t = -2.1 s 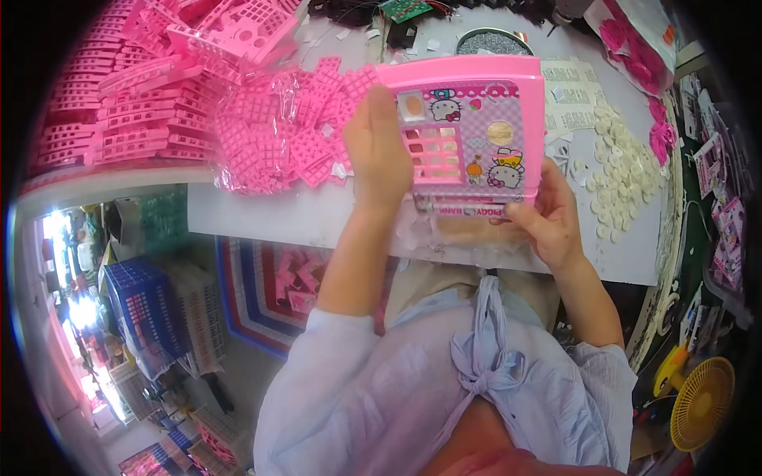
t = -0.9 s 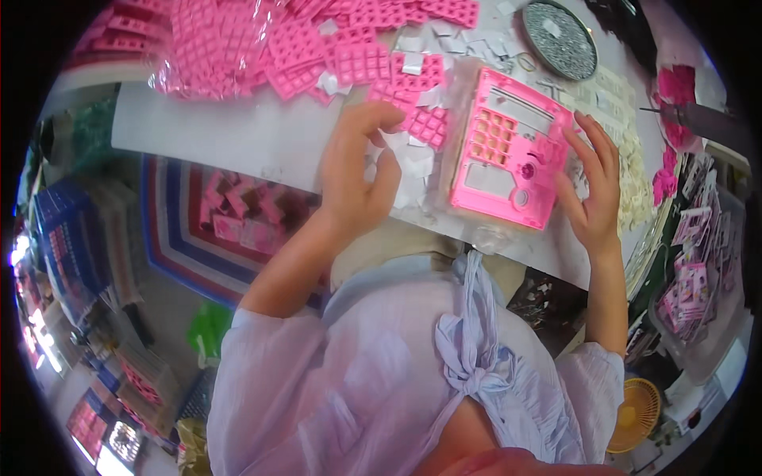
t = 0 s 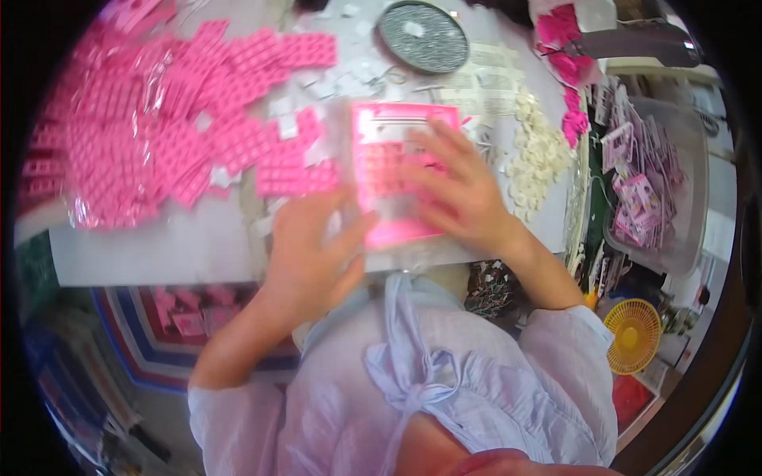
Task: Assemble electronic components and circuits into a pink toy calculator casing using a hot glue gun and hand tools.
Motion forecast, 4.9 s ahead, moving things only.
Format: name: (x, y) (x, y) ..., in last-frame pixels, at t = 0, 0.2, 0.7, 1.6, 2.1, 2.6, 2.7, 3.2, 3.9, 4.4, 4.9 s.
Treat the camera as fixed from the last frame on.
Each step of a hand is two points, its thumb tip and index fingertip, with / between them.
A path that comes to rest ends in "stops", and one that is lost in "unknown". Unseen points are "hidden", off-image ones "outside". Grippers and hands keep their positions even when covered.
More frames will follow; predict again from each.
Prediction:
gray electric screwdriver: (633, 44) (633, 44) (633, 44) hidden hidden hidden (600, 90) (636, 231) (612, 193) (548, 197) (596, 124)
pink keypad button sheet: (279, 176) (279, 176) (279, 176) (279, 176) (279, 176) (279, 176) (279, 176) (279, 176) (279, 176) (279, 176) (339, 188)
small white plastic gear: hidden (523, 112) hidden hidden hidden (420, 183) (420, 183) (420, 183) (429, 184) (432, 186) (437, 189)
left hand: (349, 251)/(367, 218) (347, 237)/(364, 205) (451, 194)/(440, 188) (404, 212)/(410, 184) (419, 149)/(422, 128) (413, 47)/(409, 48) (416, 59)/(409, 60) (439, 223)/(448, 215) (417, 218)/(424, 197) (423, 220)/(423, 207) (274, 184)/(273, 169)
right hand: (416, 207)/(407, 168) (528, 121)/(526, 107) (456, 190)/(450, 168) (430, 174)/(435, 160) (438, 169)/(445, 156) unknown

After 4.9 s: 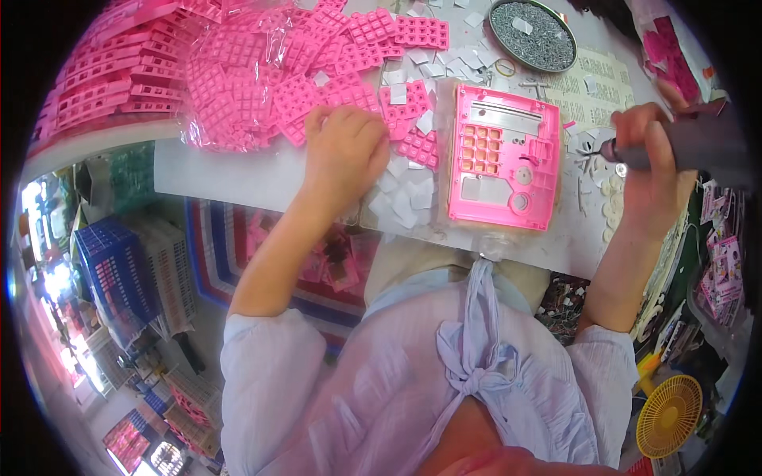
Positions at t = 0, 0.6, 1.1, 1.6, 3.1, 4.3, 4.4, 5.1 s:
gray electric screwdriver: (685, 143) hidden hidden (720, 116) stops
brown and green circuit board with wires: hidden hidden hidden outside (489, 160) (439, 121) (441, 121) (409, 115)
pink keypad button sheet: (441, 159) (495, 189) (475, 150) hidden hidden hidden hidden hidden
left hand: (381, 143)/(382, 129) (431, 190)/(437, 164) (395, 107)/(394, 93) outside (429, 171)/(442, 173) (423, 124)/(446, 118) (422, 124)/(446, 120) (397, 131)/(416, 95)
right hand: (656, 126)/(665, 87) (497, 183)/(489, 163) (480, 205)/(477, 137) (487, 248)/(474, 161) (510, 140)/(474, 92) (504, 175)/(488, 149) (504, 177)/(486, 153) (479, 165)/(441, 143)

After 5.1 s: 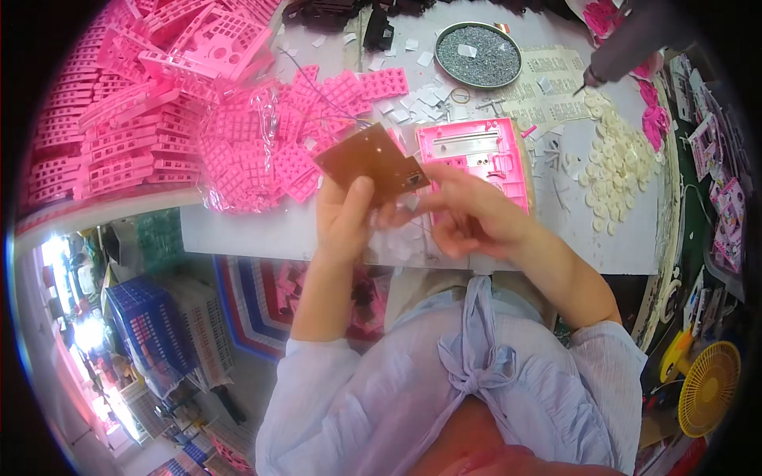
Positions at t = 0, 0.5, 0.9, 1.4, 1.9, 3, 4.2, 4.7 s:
gray electric screwdriver: (629, 45) (629, 45) (629, 45) (629, 45) (629, 45) hidden (588, 18) (584, 23)
brown and green circuit board with wires: (370, 165) (406, 177) (422, 207) (493, 268) (476, 243) (454, 173) stops
left hand: (362, 180)/(374, 147) (404, 191)/(408, 154) (411, 216)/(426, 187) (477, 284)/(488, 267) (455, 255)/(464, 244) (420, 226)/(420, 207) (463, 67)/(465, 66) (456, 62)/(464, 61)
right hand: (432, 193)/(405, 182) (440, 196)/(442, 163) (556, 243)/(546, 237) (492, 294)/(466, 236) (473, 248)/(462, 216) (446, 158)/(444, 148) outside (533, 25)/(526, 6)

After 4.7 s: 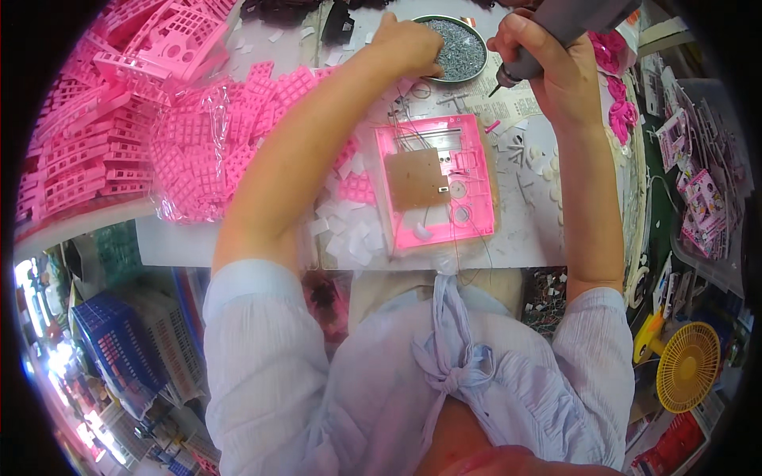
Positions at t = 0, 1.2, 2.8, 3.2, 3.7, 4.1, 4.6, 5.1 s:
gray electric screwdriver: (566, 21) (627, 160) (616, 133) (609, 152) (576, 170) (559, 188) (617, 152) (607, 160)
left hand: (420, 56)/(428, 55) (458, 191)/(445, 188) (424, 196)/(423, 187) (434, 190)/(431, 183) (435, 46)/(432, 44) (434, 36)/(429, 34) (414, 199)/(409, 193) (407, 205)/(402, 198)
right hand: (512, 20)/(505, 1) (529, 173)/(515, 117) (461, 157)/(449, 113) (471, 176)/(460, 128) (428, 198)/(430, 165) (401, 217)/(417, 194) (464, 189)/(437, 146) (422, 195)/(411, 156)

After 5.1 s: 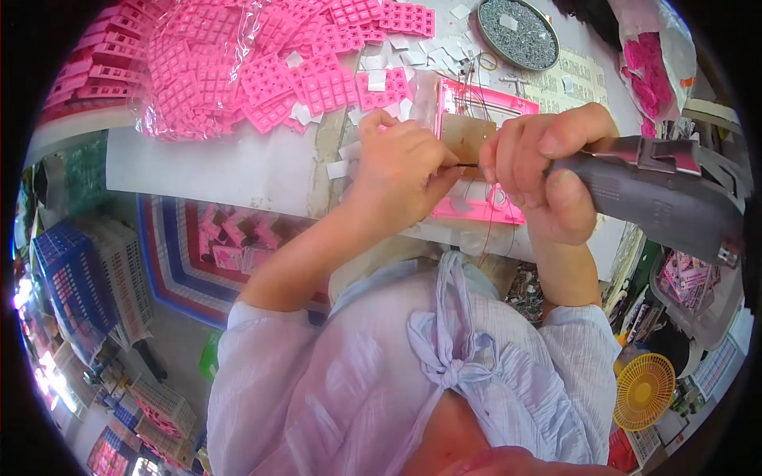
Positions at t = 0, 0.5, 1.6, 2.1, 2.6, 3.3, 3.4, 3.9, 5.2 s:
gray electric screwdriver: (637, 193) (588, 104) hidden hidden hidden hidden hidden hidden hidden
left hand: (450, 171)/(450, 162) (435, 184)/(435, 170) (422, 146)/(417, 125) (429, 161)/(426, 155) (426, 161)/(431, 153) (448, 177)/(453, 171) (447, 176)/(451, 171) (450, 182)/(450, 176) (453, 177)/(454, 177)
right hand: (561, 179)/(555, 133) (472, 101)/(475, 83) (440, 161)/(442, 155) (443, 168)/(448, 163) (474, 170)/(476, 166) (476, 175)/(484, 168) (475, 176)/(484, 168) (470, 188)/(477, 170) (468, 193)/(474, 178)

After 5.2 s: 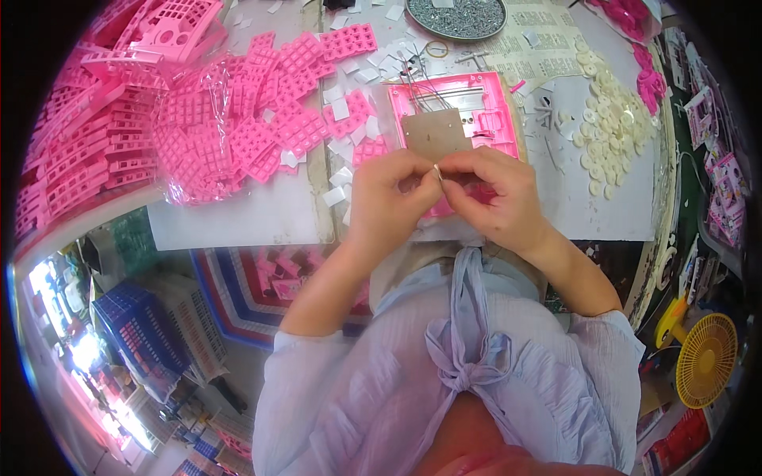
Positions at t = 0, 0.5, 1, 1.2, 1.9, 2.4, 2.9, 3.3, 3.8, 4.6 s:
left hand: (432, 175)/(434, 174) (439, 179)/(441, 173) (421, 172)/(417, 171) (398, 163)/(396, 163) (417, 175)/(416, 160) (431, 185)/(429, 176) (434, 180)/(433, 170) (435, 184)/(429, 178) stops
right hand: (447, 187)/(447, 170) (453, 182)/(454, 167) (437, 181)/(448, 173) (421, 184)/(436, 174) (466, 195)/(471, 186) (469, 198)/(473, 188) (470, 197)/(471, 185) (468, 201)/(468, 188) (454, 214)/(455, 197) (465, 197)/(464, 185)

